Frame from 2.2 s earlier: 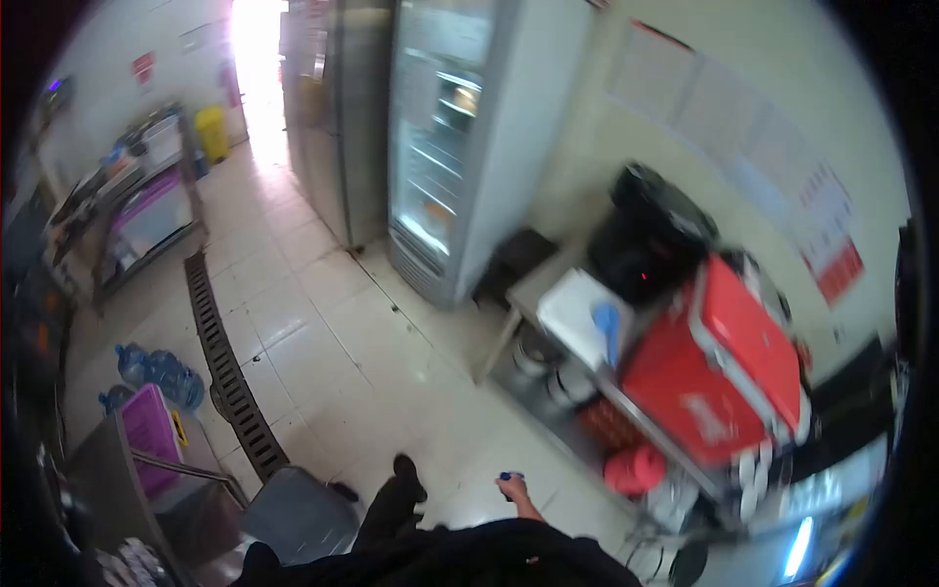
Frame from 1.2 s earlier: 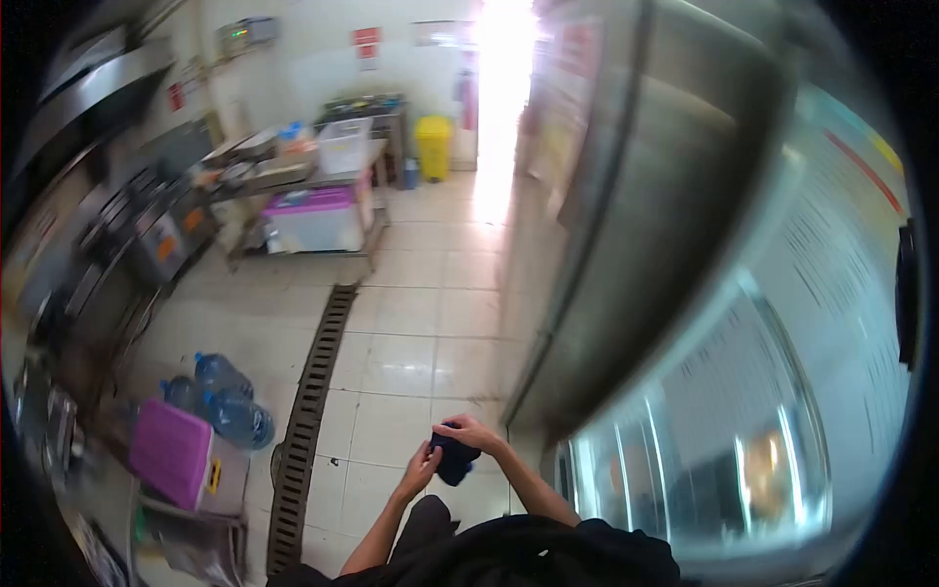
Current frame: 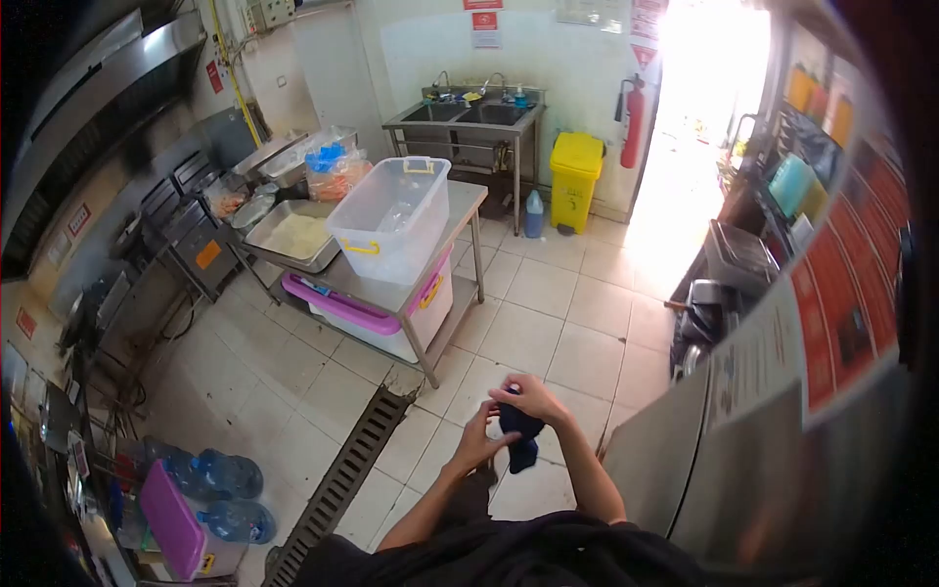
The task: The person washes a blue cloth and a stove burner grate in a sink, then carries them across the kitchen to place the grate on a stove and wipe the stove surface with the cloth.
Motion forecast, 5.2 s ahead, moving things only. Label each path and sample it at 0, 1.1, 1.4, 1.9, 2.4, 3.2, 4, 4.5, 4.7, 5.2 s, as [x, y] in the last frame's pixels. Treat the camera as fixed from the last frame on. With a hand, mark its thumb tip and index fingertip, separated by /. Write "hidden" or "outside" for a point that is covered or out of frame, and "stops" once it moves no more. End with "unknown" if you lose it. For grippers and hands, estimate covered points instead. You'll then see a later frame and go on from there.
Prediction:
blue cloth: [519, 433] [495, 148] [478, 131] [460, 76] [457, 108] [466, 92] [473, 109] [475, 119] [476, 124] [477, 134]
left hand: [513, 425]/[502, 406] [477, 151]/[480, 156] [467, 133]/[473, 135] [454, 73]/[453, 73] [469, 110]/[465, 107] [462, 87]/[466, 93] [474, 107]/[473, 108] [476, 124]/[478, 126] [476, 123]/[476, 126] [472, 110]/[471, 110]
right hand: [495, 393]/[507, 397] [503, 141]/[504, 141] [486, 124]/[484, 125] [507, 92]/[507, 95] [503, 101]/[509, 100] [495, 97]/[499, 94] [475, 110]/[476, 109] [474, 113]/[473, 115] [477, 140]/[475, 141] [484, 148]/[482, 151]

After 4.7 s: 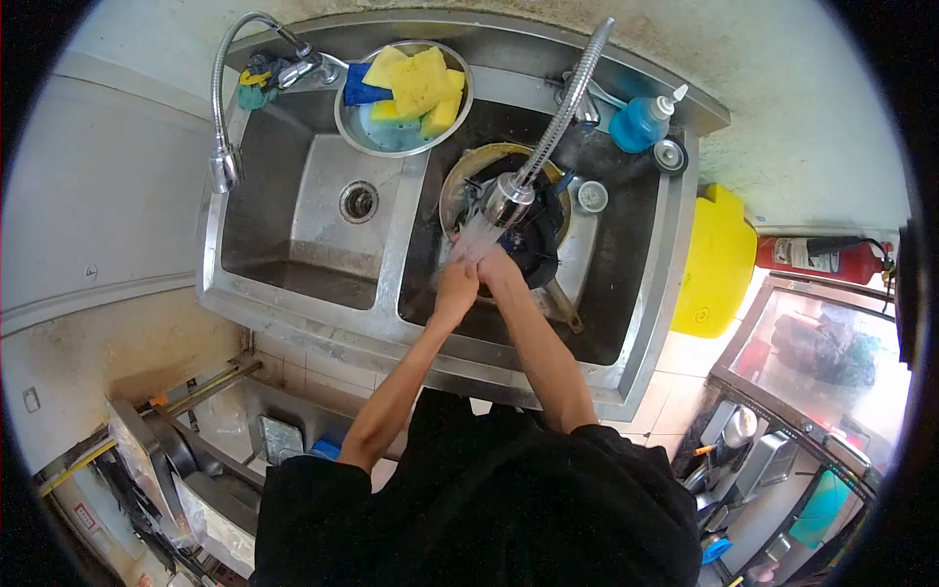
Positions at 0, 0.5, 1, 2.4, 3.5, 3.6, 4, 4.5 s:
blue cloth: [475, 268] [480, 278] [471, 285] hidden hidden [444, 265] [453, 287] [442, 304]
left hand: [474, 258]/[476, 268] [472, 300]/[472, 329] [451, 315]/[449, 348] [474, 212]/[465, 205] [458, 264]/[460, 284] [461, 274]/[462, 294] [458, 298]/[461, 322] [441, 320]/[438, 348]
right hand: [470, 239]/[462, 240] [481, 210]/[476, 213] [489, 216]/[483, 225] [485, 240]/[487, 218] [418, 223]/[420, 221] [428, 229]/[429, 227] [448, 237]/[450, 243] [452, 243]/[449, 247]

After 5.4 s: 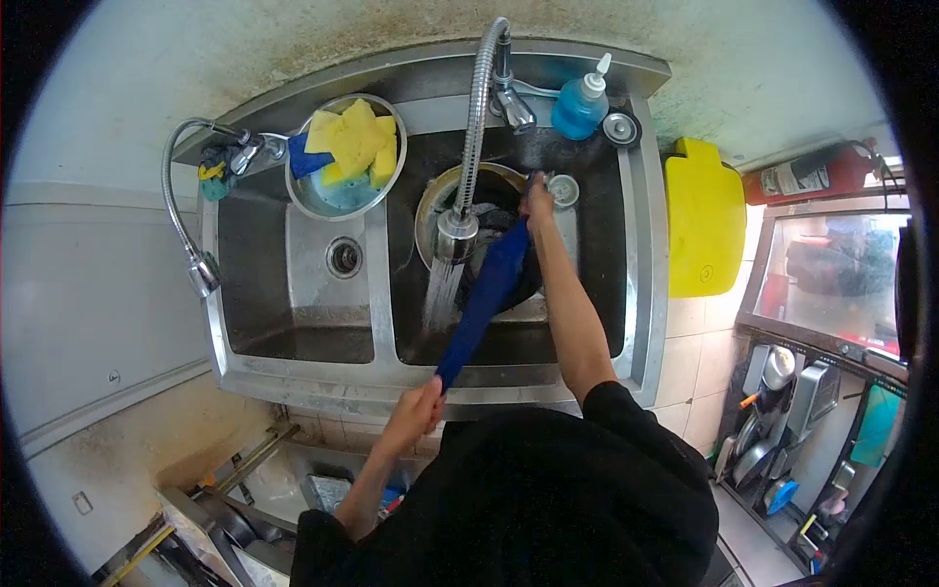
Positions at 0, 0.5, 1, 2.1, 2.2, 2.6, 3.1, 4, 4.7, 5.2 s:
blue cloth: [487, 293] [475, 257] [457, 307] [435, 313] [435, 314] [493, 316] [449, 318] [500, 290] [470, 289] [457, 290]
left hand: [436, 377]/[440, 406] [456, 268]/[464, 270] [451, 321]/[455, 346] [443, 311]/[448, 331] [440, 314]/[445, 337] [475, 355]/[474, 378] [457, 287]/[459, 278] [480, 262]/[490, 261] [452, 242]/[459, 243] [411, 249]/[438, 254]
right hand: [533, 182]/[523, 194] [449, 273]/[437, 284] [447, 263]/[442, 265] [422, 279]/[415, 285] [423, 281]/[417, 287] [501, 242]/[503, 245] [445, 288]/[441, 264] [489, 274]/[478, 283] [474, 276]/[479, 261] [467, 257]/[468, 250]

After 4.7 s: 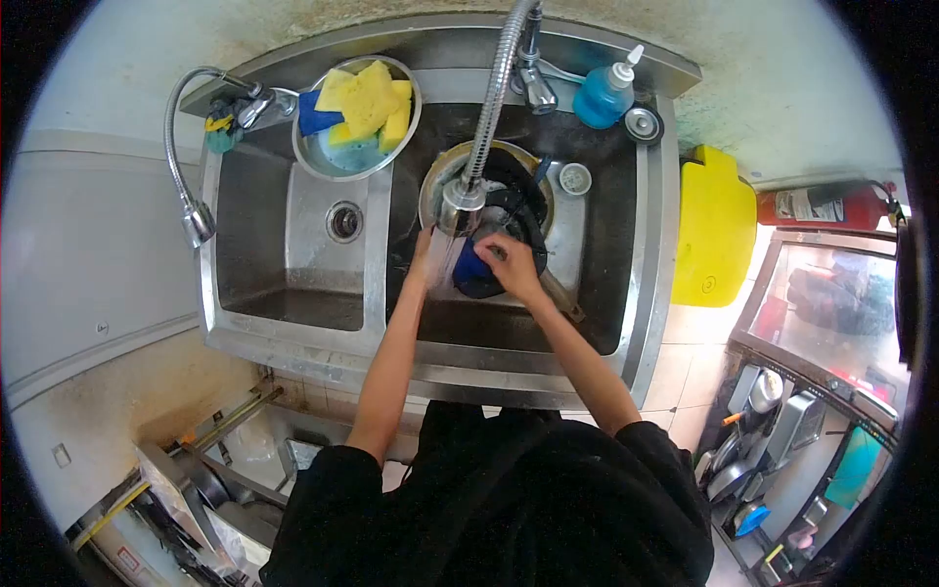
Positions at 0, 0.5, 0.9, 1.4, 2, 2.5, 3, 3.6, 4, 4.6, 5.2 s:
blue cloth: [469, 266] [457, 264] [480, 239] [467, 273] [484, 244] [448, 270] [500, 253] [587, 253] [556, 245] [276, 359] [278, 360]
black stove burner grate: [503, 241] [503, 241] [503, 241] [503, 241] [503, 241] [503, 241] [503, 241] [503, 241] [503, 241] [478, 265] [490, 251]
left hand: [456, 215]/[463, 218] [413, 218]/[440, 226] [445, 229]/[458, 239] [463, 292]/[458, 312] [471, 257]/[448, 231] [454, 269]/[441, 231] [496, 250]/[496, 230] [572, 210]/[595, 213] [564, 251]/[556, 248] [293, 362]/[279, 364] [294, 357]/[271, 360]
right hand: [475, 253]/[481, 239] [470, 232]/[472, 225] [464, 259]/[469, 259] [454, 235]/[455, 244] [481, 206]/[489, 206] [476, 249]/[475, 232] [482, 268]/[508, 229] [601, 239]/[587, 243] [529, 276]/[536, 267] [495, 267]/[510, 254] [500, 279]/[520, 264]

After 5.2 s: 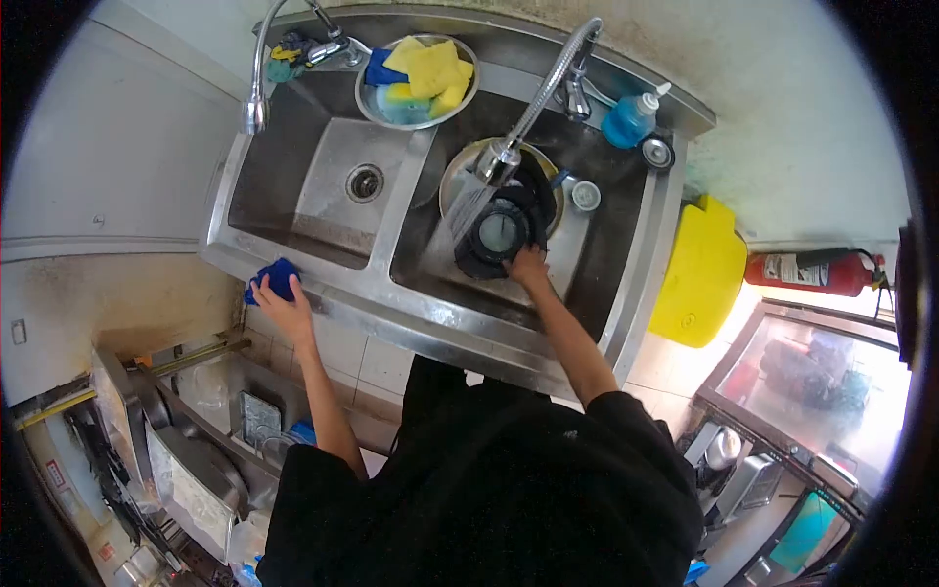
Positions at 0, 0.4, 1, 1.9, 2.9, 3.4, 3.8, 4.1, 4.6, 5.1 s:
black stove burner grate: [499, 233] [492, 221] [495, 240] [490, 217] [487, 196] [486, 205] [484, 201] [489, 209] stops
white plastic paddle: [600, 97] [600, 97] [600, 97] [600, 97] [600, 97] [600, 97] [600, 97] [600, 97] [582, 82] [635, 35]
flexible chrome faucet spout: [531, 114] [531, 114] [551, 117] [537, 99] stops
left hand: [294, 276]/[269, 274] [446, 223]/[443, 222] [463, 235]/[455, 241] [466, 200]/[473, 201] [443, 183]/[463, 196] [449, 188]/[472, 205] [455, 184]/[470, 198] [465, 188]/[474, 197] [460, 188]/[474, 201] [456, 186]/[469, 198]
right hand: [501, 263]/[521, 255] [516, 203]/[515, 201] [502, 172]/[509, 160] [610, 127]/[612, 117] [512, 200]/[522, 178] [505, 202]/[511, 186] [508, 206]/[510, 200] [493, 194]/[496, 192] [596, 80]/[597, 80] [641, 44]/[646, 50]

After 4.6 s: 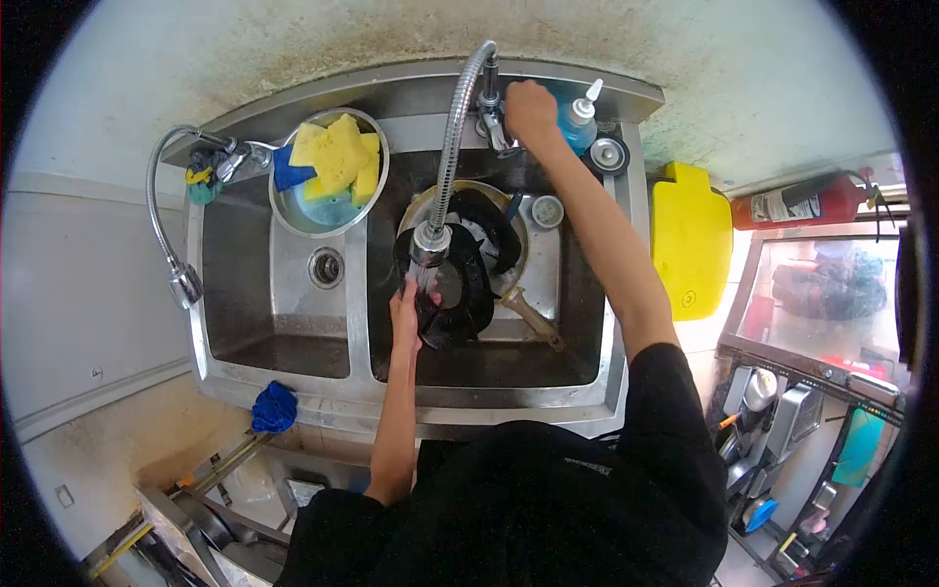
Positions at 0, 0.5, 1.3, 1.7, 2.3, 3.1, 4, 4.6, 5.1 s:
black stove burner grate: [446, 286] [446, 285] [449, 273] [446, 275] [448, 279] [446, 285] [446, 282] [446, 279] [463, 273]
white plastic paddle: [500, 107] [540, 35] [500, 245] [483, 258] [463, 262] [447, 271] [465, 261] [474, 273] [455, 291]
left hand: [408, 275]/[428, 279] [403, 274]/[422, 278] [413, 283]/[414, 282] [408, 278]/[422, 279] [411, 279]/[437, 287] [408, 279]/[428, 290] [426, 287]/[436, 289] [403, 283]/[430, 290] [415, 274]/[430, 271]
right hand: [514, 100]/[515, 98] [551, 45]/[559, 49] [498, 268]/[510, 260] [481, 262]/[485, 267] [465, 272]/[469, 262] [453, 281]/[452, 273] [466, 269]/[469, 261] [482, 275]/[481, 283] [466, 306]/[465, 282]

